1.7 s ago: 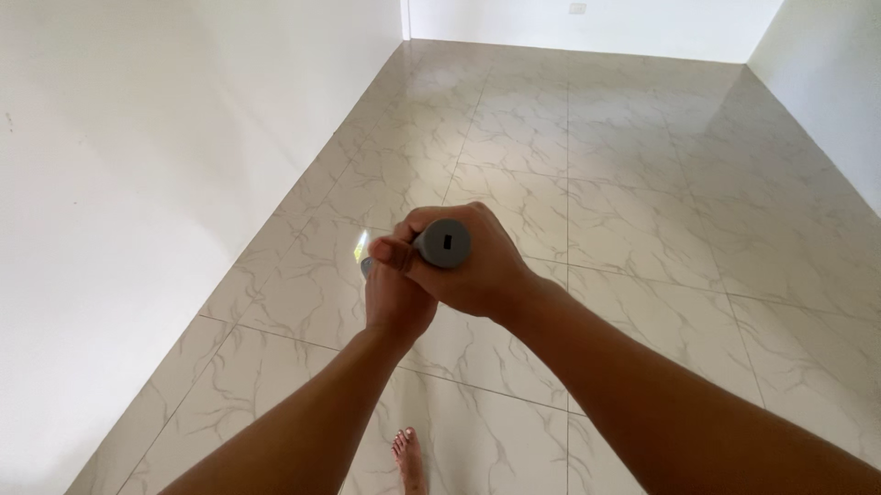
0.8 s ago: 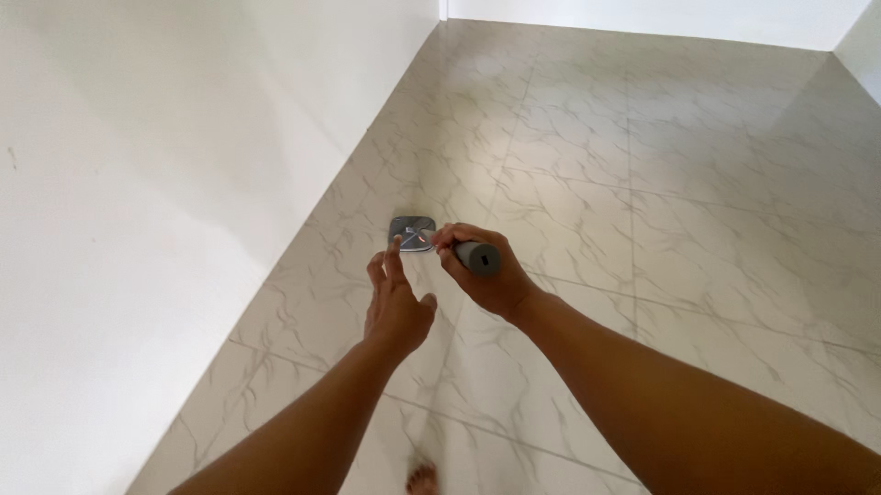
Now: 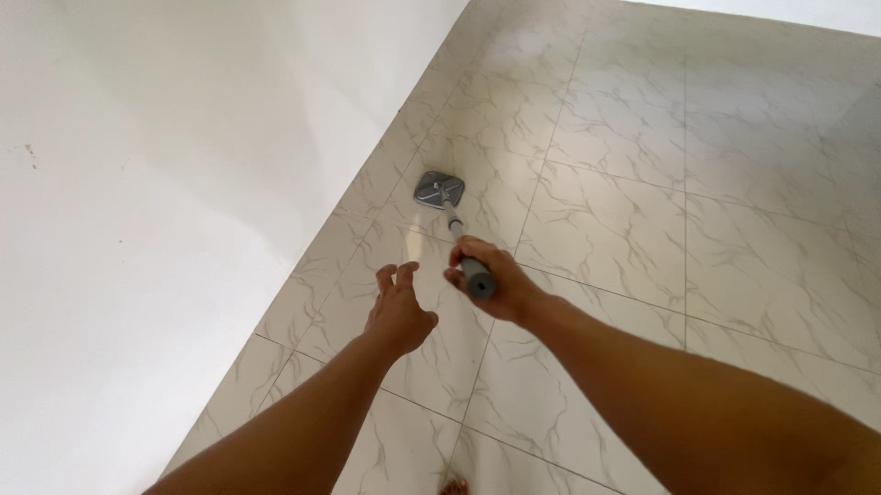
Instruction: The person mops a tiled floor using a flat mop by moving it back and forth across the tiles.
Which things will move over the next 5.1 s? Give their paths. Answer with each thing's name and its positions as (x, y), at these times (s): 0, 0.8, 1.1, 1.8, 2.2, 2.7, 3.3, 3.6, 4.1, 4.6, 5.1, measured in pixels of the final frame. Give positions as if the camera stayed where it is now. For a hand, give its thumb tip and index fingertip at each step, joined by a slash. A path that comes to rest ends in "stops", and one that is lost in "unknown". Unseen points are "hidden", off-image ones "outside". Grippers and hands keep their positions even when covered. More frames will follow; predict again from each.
grey flat mop: (454, 224) (426, 271) (433, 264) (448, 242) (430, 240) (417, 238) (376, 301) (384, 291) (347, 309) (359, 265) (372, 248)
left hand: (429, 322)/(412, 266) (441, 266)/(427, 259) (458, 262)/(443, 273) (442, 334)/(415, 261) (437, 339)/(411, 272) (416, 330)/(379, 264) (409, 298)/(382, 259) (422, 276)/(403, 266) (395, 296)/(384, 294) (385, 308)/(355, 245) (379, 332)/(351, 268)
right hand: (444, 276)/(454, 269) (386, 291)/(405, 299) (383, 278)/(413, 293) (457, 231)/(464, 240) (429, 238)/(442, 247) (405, 267)/(421, 267) (342, 334)/(360, 333) (324, 308)/(344, 306) (285, 316)/(304, 321) (331, 278)/(343, 280) (355, 280)/(360, 275)

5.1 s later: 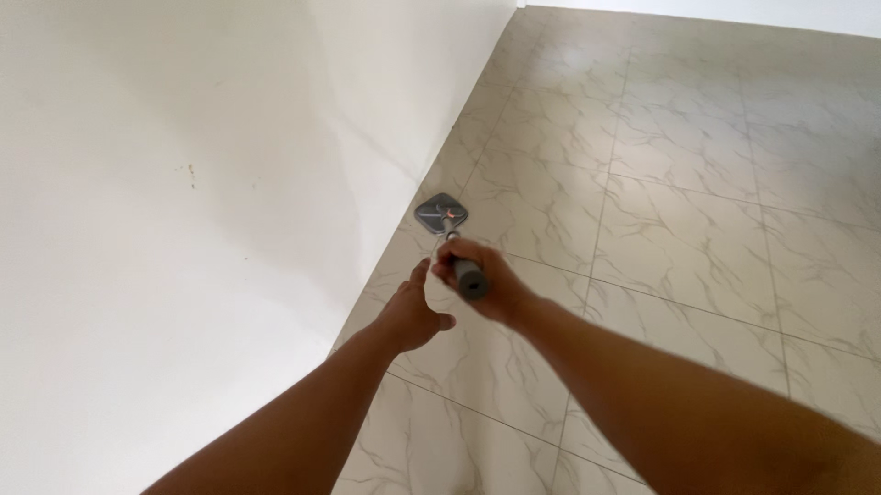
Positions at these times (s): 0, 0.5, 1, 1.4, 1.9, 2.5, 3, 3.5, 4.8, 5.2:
grey flat mop: (453, 238) (467, 216) (416, 271) (391, 250) (412, 279) (420, 265) (434, 235) (429, 264) (407, 275) (395, 279)
left hand: (452, 323)/(421, 258) (452, 331)/(423, 267) (443, 277)/(426, 231) (388, 224)/(415, 248) (439, 282)/(432, 267) (429, 279)/(434, 255) (443, 269)/(449, 253) (428, 285)/(445, 265) (421, 280)/(414, 281) (419, 324)/(422, 304)
right hand: (435, 270)/(441, 265) (471, 229)/(471, 239) (389, 300)/(402, 291) (308, 285)/(360, 283) (372, 283)/(395, 285) (389, 285)/(400, 280) (416, 270)/(422, 270) (399, 300)/(416, 301) (350, 275)/(368, 282) (363, 336)/(379, 337)

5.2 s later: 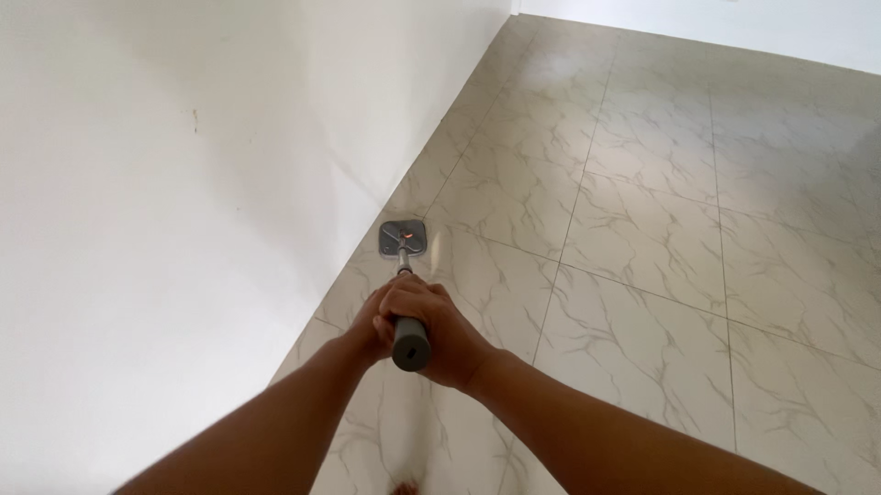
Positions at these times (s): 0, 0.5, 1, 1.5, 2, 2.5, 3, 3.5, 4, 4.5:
grey flat mop: (405, 272) (410, 266) (414, 267) (374, 303) (346, 373) outside outside outside (290, 345) (272, 364)
left hand: (423, 318)/(426, 299) (417, 300)/(436, 283) (439, 290)/(439, 262) (403, 311)/(401, 294) (379, 365)/(371, 350) outside outside (304, 487)/(314, 457) (323, 431)/(270, 356) (298, 476)/(256, 383)
right hand: (378, 325)/(393, 326) (383, 312)/(398, 313) (386, 284)/(402, 291) (329, 319)/(350, 326) (268, 405)/(299, 424) unknown

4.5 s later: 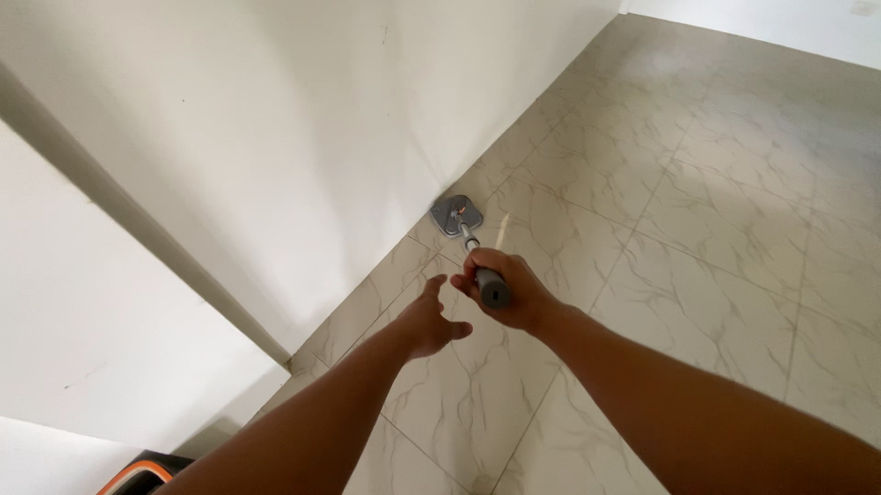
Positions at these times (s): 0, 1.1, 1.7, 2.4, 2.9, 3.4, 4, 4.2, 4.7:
grey flat mop: (472, 245) (375, 408) (481, 301) (513, 247) (487, 315) (413, 470) (482, 382) (527, 328) (549, 258)
left hand: (469, 331)/(438, 274) (397, 411)/(394, 386) (445, 374)/(439, 330) (496, 337)/(487, 283) (481, 396)/(474, 322) (460, 470)/(449, 443) (485, 454)/(480, 368) (497, 415)/(486, 317) (532, 349)/(517, 271)
right hand: (461, 284)/(471, 279) (302, 422)/(324, 438) (455, 348)/(470, 347) (509, 286)/(513, 280) (478, 367)/(481, 360) outside (440, 456)/(448, 448) (498, 386)/(504, 370) (534, 278)/(544, 273)

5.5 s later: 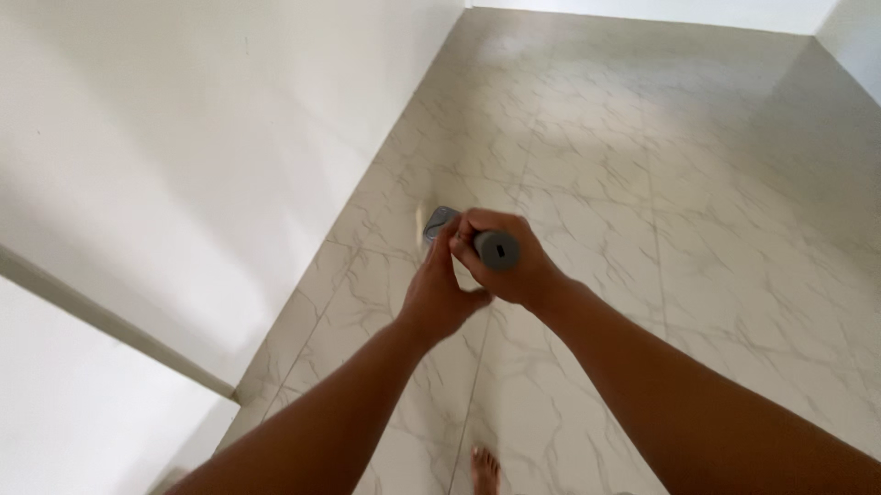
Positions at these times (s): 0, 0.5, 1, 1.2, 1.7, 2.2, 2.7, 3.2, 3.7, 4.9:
grey flat mop: (472, 238) (569, 256) (579, 268) (545, 272) (498, 254) (500, 264) (519, 302) (634, 229) (541, 295) (525, 235)
left hand: (494, 293)/(460, 215) (573, 260)/(564, 254) (585, 267)/(577, 260) (549, 258)/(552, 257) (493, 322)/(470, 304) (509, 346)/(482, 270) (530, 316)/(520, 267) (638, 241)/(622, 233) (547, 308)/(547, 292) (557, 297)/(525, 226)
right hand: (455, 243)/(468, 248) (517, 281)/(543, 289) (557, 273)/(576, 279) (532, 278)/(549, 283) (491, 273)/(489, 280) (499, 290)/(494, 293) (494, 325)/(510, 332) (575, 226)/(599, 247) (527, 291)/(542, 297) (525, 246)/(532, 245)

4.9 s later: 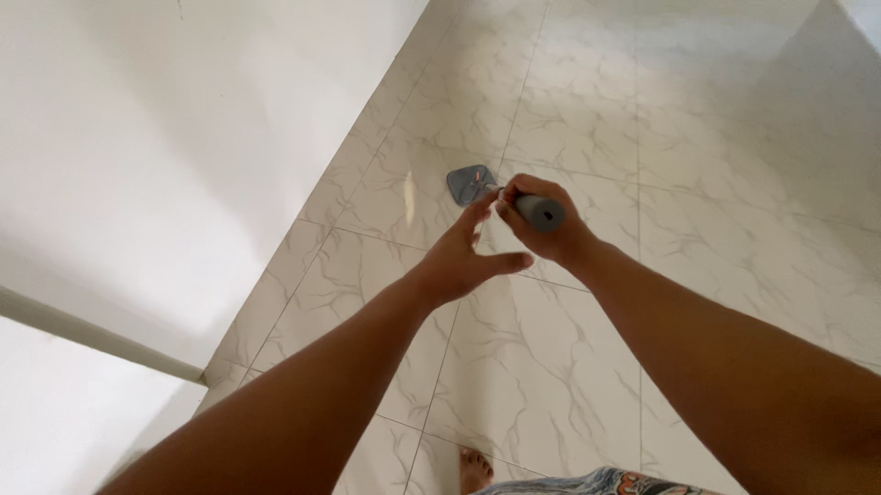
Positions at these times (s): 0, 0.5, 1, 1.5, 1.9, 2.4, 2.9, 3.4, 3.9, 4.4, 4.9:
grey flat mop: (501, 197) (527, 363) (626, 426) (563, 247) (539, 212) (529, 200) (594, 250) (642, 307) (569, 263) (553, 205) (554, 203)
left hand: (532, 263)/(500, 186) (593, 437)/(533, 318) (695, 476)/(693, 395) (626, 322)/(621, 269) (600, 263)/(572, 213) (549, 253)/(548, 203) (657, 280)/(582, 239) (777, 411)/(703, 253) (657, 278)/(636, 240) (604, 263)/(585, 200) (580, 264)/(586, 206)
right hand: (501, 208)/(508, 208) (484, 350)/(491, 348) (547, 398)/(553, 378) (569, 298)/(564, 275) (539, 223)/(529, 226) (530, 211)/(531, 218) (556, 260)/(557, 258) (579, 285)/(571, 284) (642, 211)/(610, 210) (553, 206)/(530, 218) (564, 218)/(546, 233)

